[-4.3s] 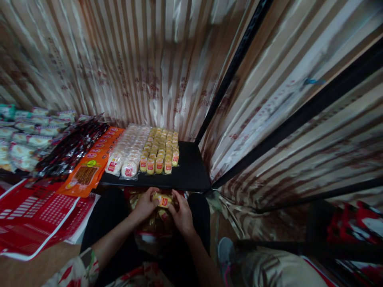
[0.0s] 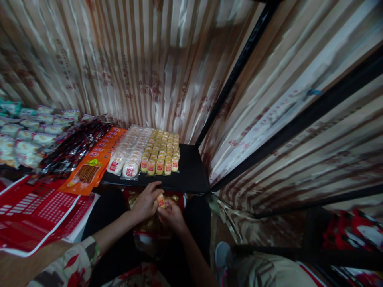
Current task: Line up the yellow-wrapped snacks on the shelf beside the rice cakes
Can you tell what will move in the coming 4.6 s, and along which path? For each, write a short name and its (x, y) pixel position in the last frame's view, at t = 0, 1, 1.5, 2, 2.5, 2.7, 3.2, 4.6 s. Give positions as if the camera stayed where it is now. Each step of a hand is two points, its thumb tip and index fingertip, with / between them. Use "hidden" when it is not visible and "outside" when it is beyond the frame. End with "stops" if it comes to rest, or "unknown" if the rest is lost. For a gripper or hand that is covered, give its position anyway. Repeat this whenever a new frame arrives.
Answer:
yellow-wrapped snack: (160, 201) (176, 169) stops
yellow-wrapped snack: hidden hidden hidden hidden (160, 213) (162, 204) (164, 200) (187, 144)
left hand: (154, 201)/(164, 195) (174, 182)/(179, 172) (171, 184)/(178, 175) (146, 214)/(147, 213) (146, 219)/(147, 220) (145, 213)/(149, 212) (159, 208)/(160, 199) (188, 146)/(191, 144)

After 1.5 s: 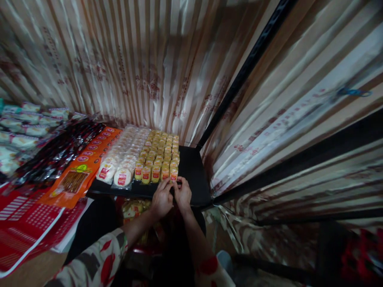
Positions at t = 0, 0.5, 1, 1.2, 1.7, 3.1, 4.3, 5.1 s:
yellow-wrapped snack: hidden hidden (155, 222) (158, 214) (159, 211) (188, 147) (181, 142) (181, 142)
left hand: (168, 195)/(175, 185) (139, 226)/(141, 225) (139, 232)/(141, 232) (138, 226)/(142, 223) (152, 223)/(155, 212) (188, 150)/(191, 148) (190, 152)/(196, 149) (147, 230)/(152, 224)
right hand: (176, 181)/(177, 179) (157, 217)/(156, 213) (154, 228)/(157, 218) (155, 221)/(157, 211) (161, 212)/(162, 208) (190, 149)/(189, 149) (189, 149)/(186, 147) (160, 207)/(158, 205)

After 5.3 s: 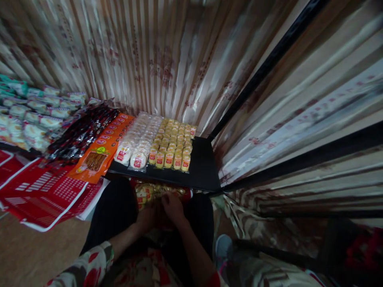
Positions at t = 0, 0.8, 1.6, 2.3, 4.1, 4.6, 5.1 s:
yellow-wrapped snack: hidden hidden (188, 168) (206, 151) hidden (195, 137) (194, 135)
left hand: (156, 212)/(160, 204) (154, 211)/(161, 201) (182, 171)/(184, 163) (208, 158)/(208, 153) unknown
right hand: (165, 198)/(162, 198) (158, 205)/(158, 199) (191, 169)/(189, 164) (206, 154)/(207, 152) unknown

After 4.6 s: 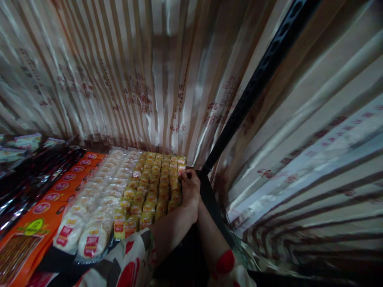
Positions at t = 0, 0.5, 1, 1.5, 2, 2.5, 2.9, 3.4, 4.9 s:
right hand: (184, 173)/(184, 173) (184, 173)/(185, 172) (175, 169)/(174, 164) (141, 171)/(145, 165) (145, 166)/(147, 161) (146, 164)/(148, 159) (148, 161)/(148, 158) (146, 160)/(148, 158) unknown

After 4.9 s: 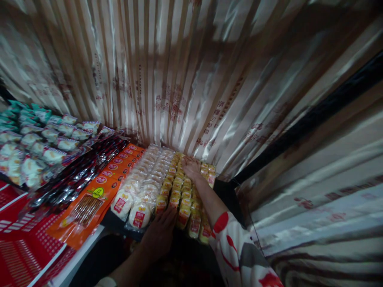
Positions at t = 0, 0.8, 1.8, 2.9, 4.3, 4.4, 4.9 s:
left hand: (166, 230)/(178, 213) (168, 229)/(179, 213) (169, 231)/(178, 215) (172, 230)/(178, 216) (165, 224)/(167, 204) (166, 222)/(167, 203) (168, 219)/(169, 201)

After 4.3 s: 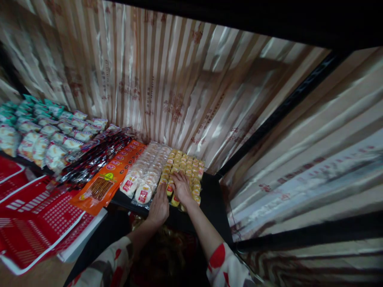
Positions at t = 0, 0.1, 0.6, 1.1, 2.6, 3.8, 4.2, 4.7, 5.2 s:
right hand: (173, 185)/(170, 176) (173, 185)/(171, 174) (173, 183)/(171, 174) (172, 182)/(171, 174) (173, 166)/(173, 163) (168, 157)/(171, 152) (167, 154)/(170, 151) (185, 189)/(181, 184) (173, 212)/(171, 197)

